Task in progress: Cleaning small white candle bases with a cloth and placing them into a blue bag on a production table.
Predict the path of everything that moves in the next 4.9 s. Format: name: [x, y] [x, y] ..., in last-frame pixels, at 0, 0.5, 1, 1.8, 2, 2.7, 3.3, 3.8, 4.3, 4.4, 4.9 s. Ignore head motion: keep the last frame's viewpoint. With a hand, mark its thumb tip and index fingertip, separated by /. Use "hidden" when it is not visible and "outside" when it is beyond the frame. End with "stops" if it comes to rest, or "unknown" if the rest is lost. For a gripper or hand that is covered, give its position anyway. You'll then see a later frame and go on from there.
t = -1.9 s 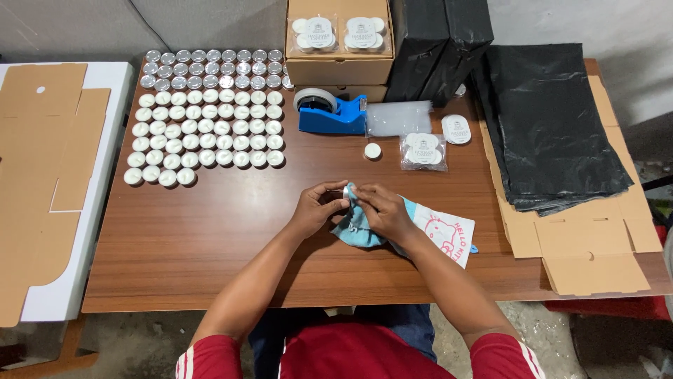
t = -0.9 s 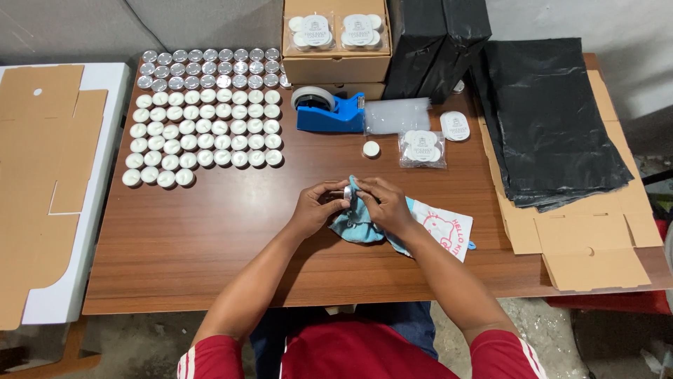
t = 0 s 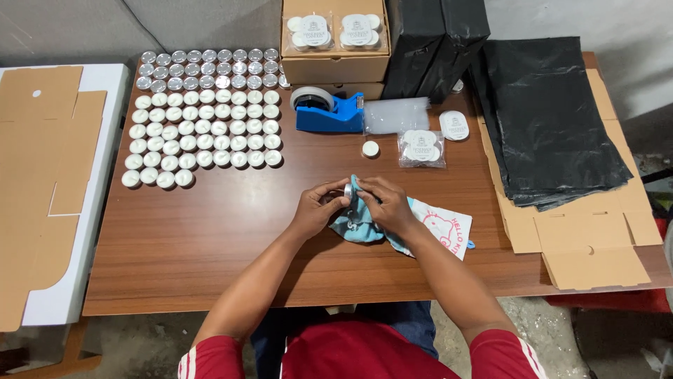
right hand: [357, 188]/[354, 180] [355, 200]/[352, 191] [353, 199]/[349, 192] [355, 202]/[350, 198] [358, 192]/[352, 186] [353, 200]/[348, 194] [356, 192]/[351, 184] [355, 197]/[349, 189] [350, 202]/[345, 194] [354, 197]/[350, 189] [356, 202]/[347, 195]

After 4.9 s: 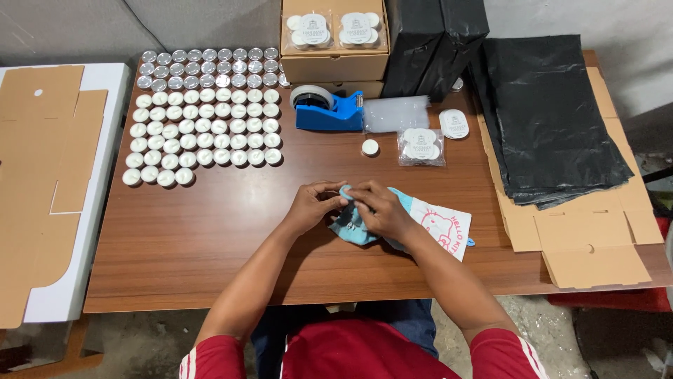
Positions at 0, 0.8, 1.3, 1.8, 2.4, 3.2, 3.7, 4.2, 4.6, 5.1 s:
white tealight candle: [344, 193] [342, 194] [342, 190] [341, 195] [342, 195] [342, 196] [344, 191] [344, 190] [340, 172] [350, 146]
left hand: [346, 201]/[345, 184] [346, 205]/[344, 185] [347, 201]/[344, 177] [345, 201]/[343, 181] [346, 202]/[344, 179] [344, 200]/[344, 182] [347, 205]/[346, 183] [346, 203]/[344, 182] [344, 180]/[339, 160] [350, 154]/[347, 134]
right hand: [355, 201]/[347, 193] [353, 202]/[344, 194] [355, 193]/[345, 184] [353, 203]/[341, 196] [353, 203]/[343, 196] [353, 203]/[342, 194] [354, 199]/[346, 190] [355, 194]/[348, 183] [361, 227]/[350, 222] [362, 212]/[354, 201]

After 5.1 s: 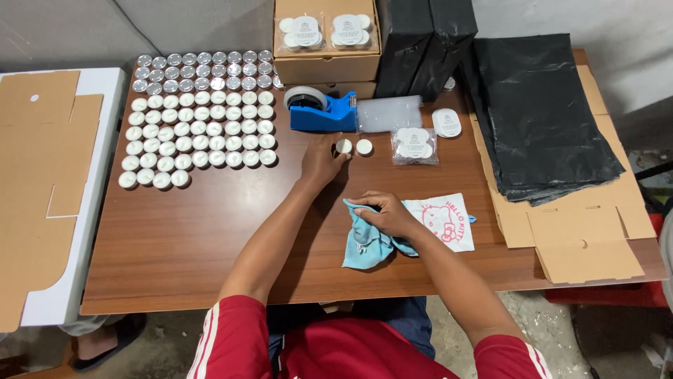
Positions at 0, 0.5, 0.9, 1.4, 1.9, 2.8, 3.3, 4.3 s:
white tealight candle: [180, 178] [180, 178] [178, 176] [232, 190] [293, 190] [337, 189] stops
left hand: [345, 154]/[341, 134] [310, 183]/[304, 162] [200, 187]/[182, 177] [242, 198]/[237, 193] [300, 197]/[295, 180] [340, 199]/[336, 180] stops
right hand: [356, 211]/[348, 201] [366, 200]/[359, 188] [365, 200]/[356, 189] [369, 205]/[360, 196] [350, 206]/[347, 198] [348, 196]/[343, 189] [348, 190]/[342, 180] [345, 201]/[341, 192]

